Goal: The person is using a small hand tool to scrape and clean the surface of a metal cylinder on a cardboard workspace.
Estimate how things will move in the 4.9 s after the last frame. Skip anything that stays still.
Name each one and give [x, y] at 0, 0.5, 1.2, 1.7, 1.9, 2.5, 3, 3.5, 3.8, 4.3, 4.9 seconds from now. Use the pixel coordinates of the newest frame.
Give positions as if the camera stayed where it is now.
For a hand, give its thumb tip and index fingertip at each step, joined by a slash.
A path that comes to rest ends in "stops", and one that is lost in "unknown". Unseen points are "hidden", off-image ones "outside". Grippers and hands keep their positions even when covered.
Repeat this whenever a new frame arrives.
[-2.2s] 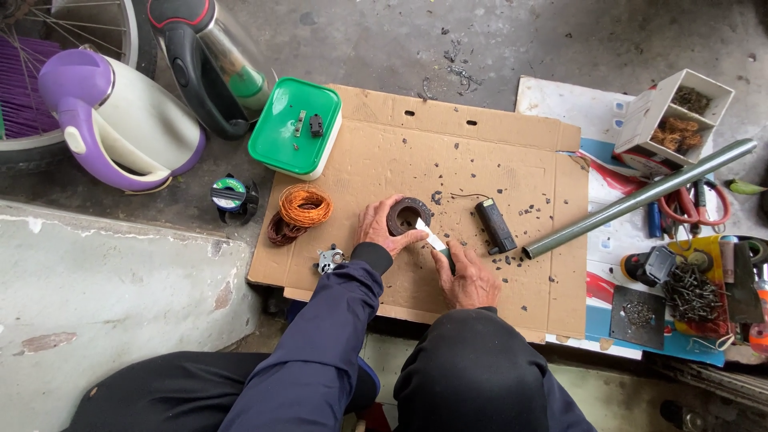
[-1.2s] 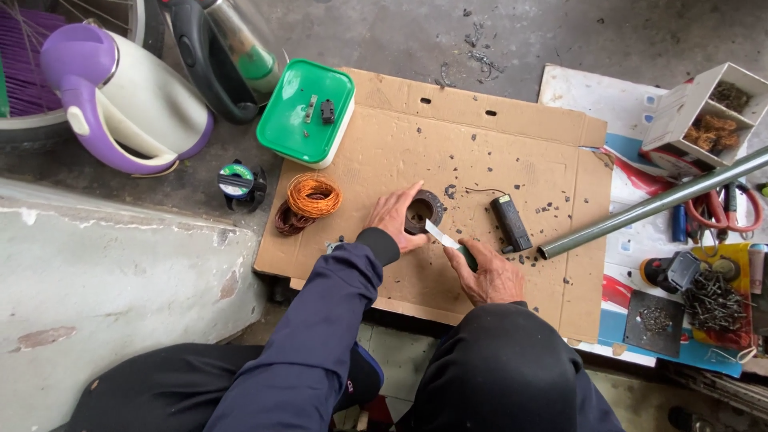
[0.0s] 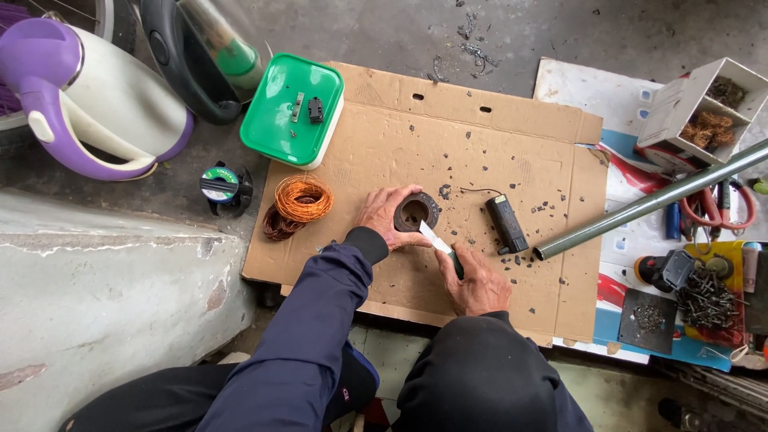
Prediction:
green-handled utility knife: [448, 250] [453, 248] [454, 253] [456, 254] [456, 251] [465, 230] [468, 244] [469, 243] [469, 244] [470, 257] [462, 261]
left hand: [431, 244]/[420, 188] [432, 242]/[420, 188] [431, 245]/[421, 186] [433, 241]/[421, 186] [434, 239]/[419, 186] [434, 239]/[419, 187] [415, 206]/[430, 188] [424, 206]/[423, 195] [422, 206]/[422, 196] [434, 227]/[405, 214] [415, 236]/[406, 217]
right hand: [441, 254]/[457, 242] [442, 254]/[459, 240] [444, 259]/[460, 246] [443, 259]/[461, 250] [445, 256]/[463, 249] [459, 231]/[473, 229] [457, 250]/[474, 248] [458, 249]/[475, 249] [461, 248]/[475, 251] [461, 259]/[471, 254] [453, 264]/[464, 258]

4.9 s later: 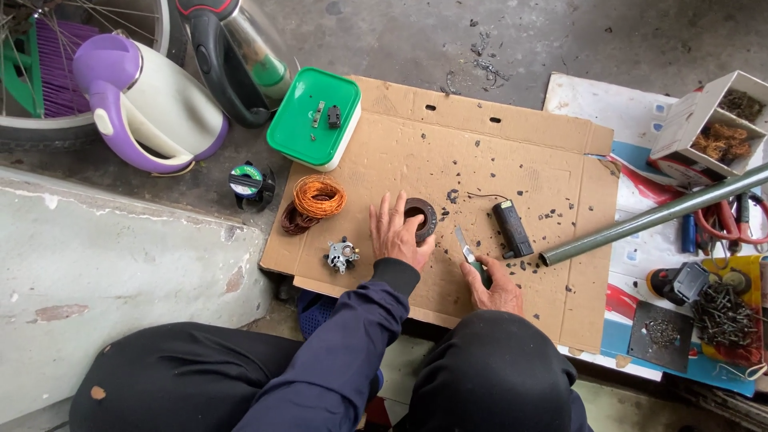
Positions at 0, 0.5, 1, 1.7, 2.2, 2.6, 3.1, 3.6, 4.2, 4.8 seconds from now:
rusty hollow metal cylinder: [418, 220] [415, 218] [421, 218] [420, 222] [418, 232] [429, 230] [428, 230] [426, 230] [419, 228] [408, 225]
green-handled utility knife: [473, 262] [466, 260] [466, 258] [479, 270] [462, 257] [441, 244] [438, 241] [438, 243] [442, 239] [475, 270]
left hand: [429, 238]/[421, 220] [430, 233]/[424, 223] [430, 247]/[416, 188] [441, 240]/[401, 212] [444, 254]/[400, 221] [425, 230]/[410, 216] [428, 224]/[413, 213] [430, 227]/[412, 217] [432, 224]/[408, 213] [419, 249]/[395, 207]
right hand: [463, 263]/[475, 259] [456, 264]/[469, 258] [460, 260]/[467, 258] [467, 270]/[476, 262] [459, 260]/[468, 251] [433, 245]/[457, 229] [432, 244]/[453, 231] [429, 244]/[450, 229] [437, 239]/[449, 232] [468, 283]/[474, 265]

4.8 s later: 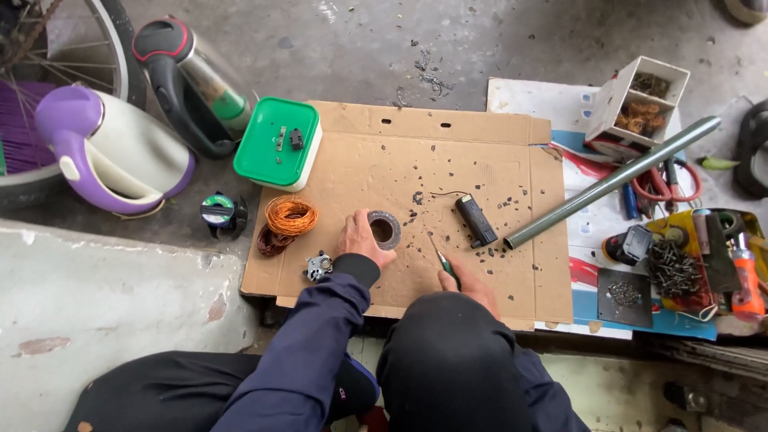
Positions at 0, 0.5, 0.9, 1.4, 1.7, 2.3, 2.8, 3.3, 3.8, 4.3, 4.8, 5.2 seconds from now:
green-handled utility knife: [445, 263] [417, 253] [416, 247] [419, 255] [418, 254] [418, 252] [424, 254] [424, 255] [420, 251] [421, 247] [422, 247] [427, 244]
left hand: [394, 252]/[368, 214] [394, 257]/[377, 215] [392, 257]/[379, 215] [398, 253]/[380, 213] [397, 253]/[380, 213] [401, 252]/[377, 215] [400, 250]/[375, 214] [397, 256]/[378, 214] [393, 254]/[381, 213] stops
right hand: [440, 275]/[444, 259] [421, 268]/[429, 263] [417, 259]/[429, 262] [424, 269]/[431, 266] [422, 267]/[431, 266] [423, 268]/[431, 266] [428, 268]/[437, 267] [427, 266]/[437, 266] [423, 264]/[434, 262] [426, 261]/[436, 257] [424, 256]/[432, 258] [426, 253]/[435, 252]

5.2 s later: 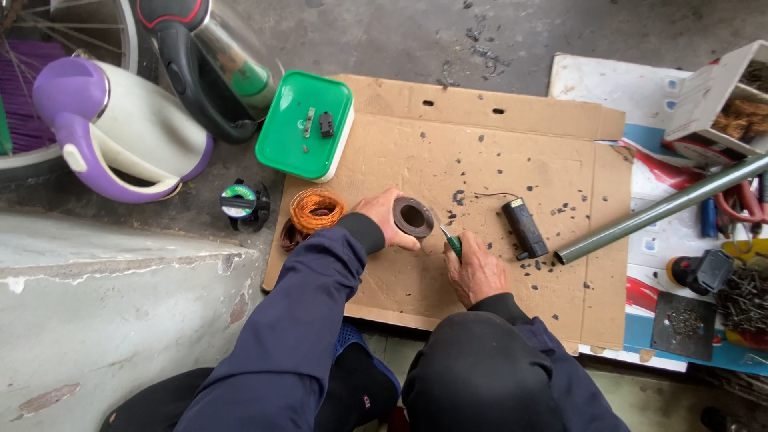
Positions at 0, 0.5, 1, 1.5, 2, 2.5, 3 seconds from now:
rusty hollow metal cylinder: [413, 217] [401, 226] [409, 240] [384, 181] [394, 185] [401, 189] [413, 191]
green-handled utility knife: [451, 241] [593, 254] [461, 286] [476, 282] [649, 252] [663, 286] [663, 286]
long gray-green pipe: [671, 205] [671, 205] [671, 205] [671, 205] [671, 205] [710, 192] outside
left hand: [422, 247]/[405, 202] [380, 203]/[410, 231] [388, 220]/[422, 251] [413, 195]/[367, 174] [415, 201]/[371, 169] [421, 206]/[380, 167] [434, 209]/[390, 172]
right hand: [450, 251]/[459, 249] [575, 277]/[568, 295] [450, 298]/[455, 300] [477, 305]/[493, 295] [650, 269]/[670, 279] [617, 215]/[652, 219] outside

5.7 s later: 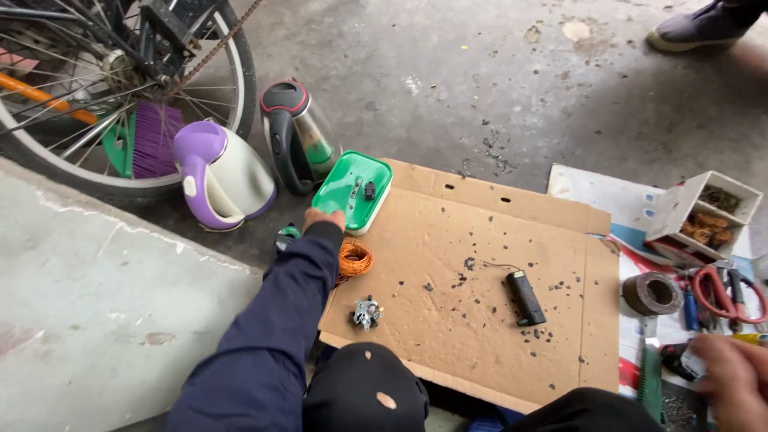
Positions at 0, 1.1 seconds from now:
left hand: [333, 213]/[322, 217] [342, 239]/[335, 229]
right hand: [681, 339]/[682, 341] [376, 270]/[385, 257]

